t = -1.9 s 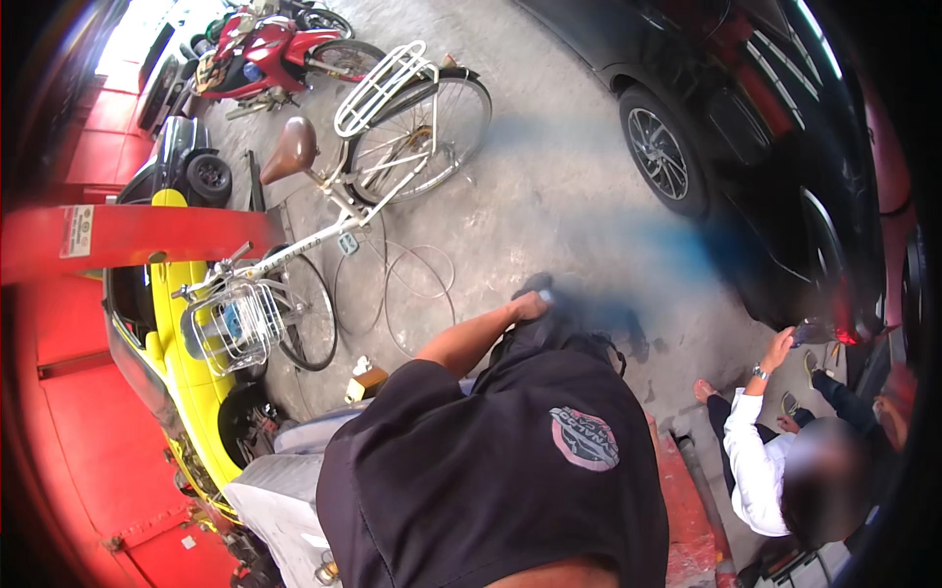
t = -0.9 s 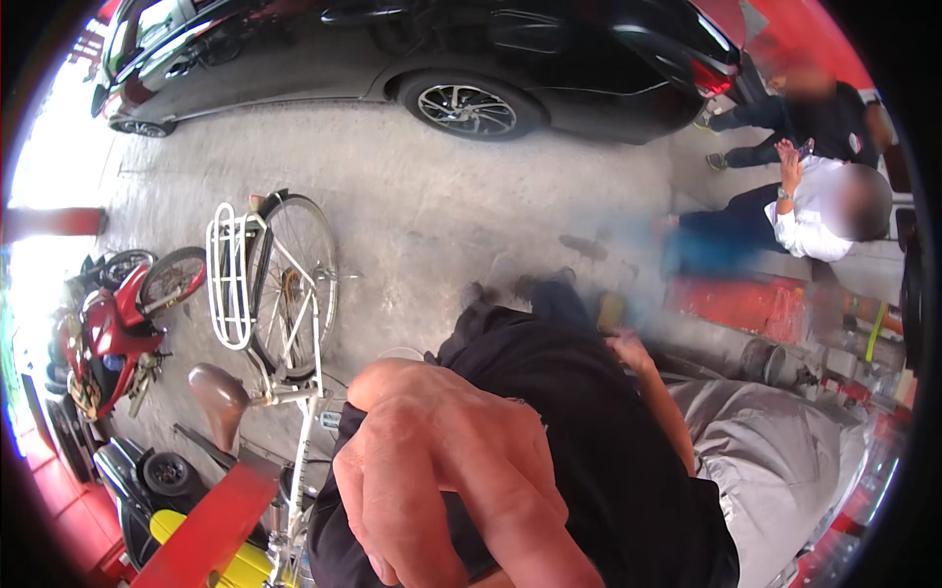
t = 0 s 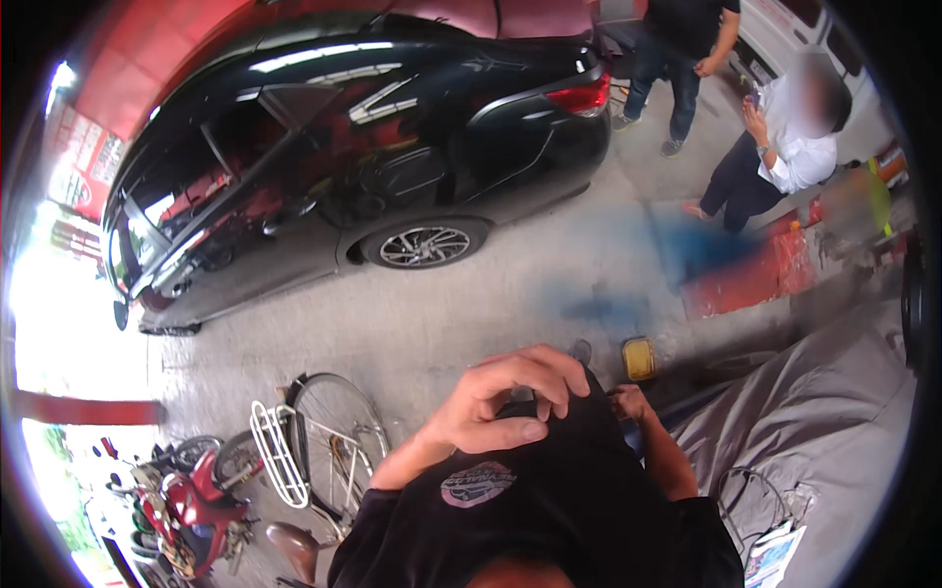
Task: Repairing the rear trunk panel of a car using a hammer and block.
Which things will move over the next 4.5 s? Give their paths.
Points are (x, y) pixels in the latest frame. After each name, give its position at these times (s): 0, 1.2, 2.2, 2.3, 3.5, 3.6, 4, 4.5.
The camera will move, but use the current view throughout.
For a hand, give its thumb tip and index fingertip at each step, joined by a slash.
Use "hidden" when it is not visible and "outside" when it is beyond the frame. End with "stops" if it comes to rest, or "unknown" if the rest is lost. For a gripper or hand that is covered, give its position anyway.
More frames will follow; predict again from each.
left hand: (541, 430)/(556, 401) (695, 290)/(699, 270) (571, 321)/(566, 316) (566, 322)/(561, 317) (622, 283)/(622, 285) (626, 269)/(626, 271) (557, 178)/(542, 171) (566, 183)/(550, 170)
right hand: (612, 398)/(606, 392) (654, 358)/(646, 350) (638, 336)/(631, 335) (638, 336)/(631, 335) (708, 266)/(703, 274) (703, 253)/(702, 261) (630, 183)/(627, 190) (607, 151)/(598, 145)

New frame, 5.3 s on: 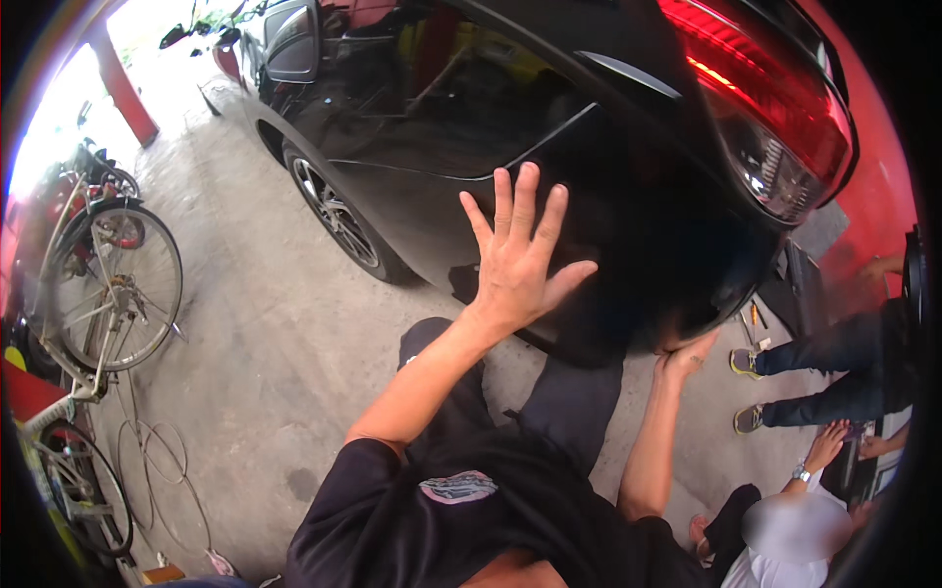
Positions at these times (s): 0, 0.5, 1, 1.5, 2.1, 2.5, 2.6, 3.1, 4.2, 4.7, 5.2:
right hand: (723, 327)/(705, 302) (711, 316)/(708, 298) (584, 331)/(581, 317) (513, 160)/(547, 171) (583, 238)/(595, 177) (586, 246)/(587, 187) (615, 260)/(616, 209) (651, 291)/(689, 257) (673, 341)/(675, 330) (649, 341)/(635, 328) (650, 339)/(636, 329)

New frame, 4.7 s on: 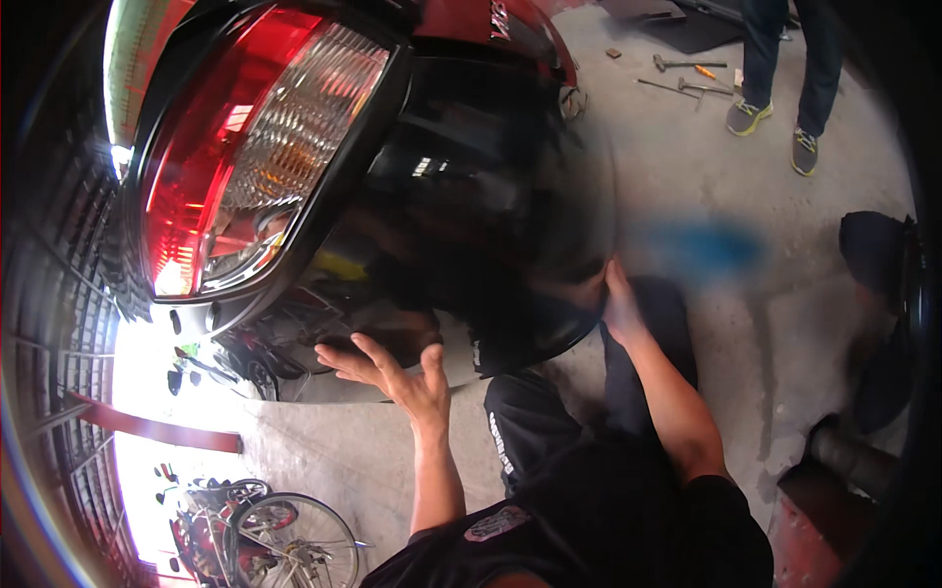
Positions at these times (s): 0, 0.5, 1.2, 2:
left hand: (430, 348)/(350, 336) (432, 342)/(346, 332) (397, 308)/(312, 295) (388, 352)/(313, 339)
right hand: (613, 263)/(604, 255) (611, 261)/(605, 254) (620, 256)/(603, 257) (633, 254)/(619, 258)

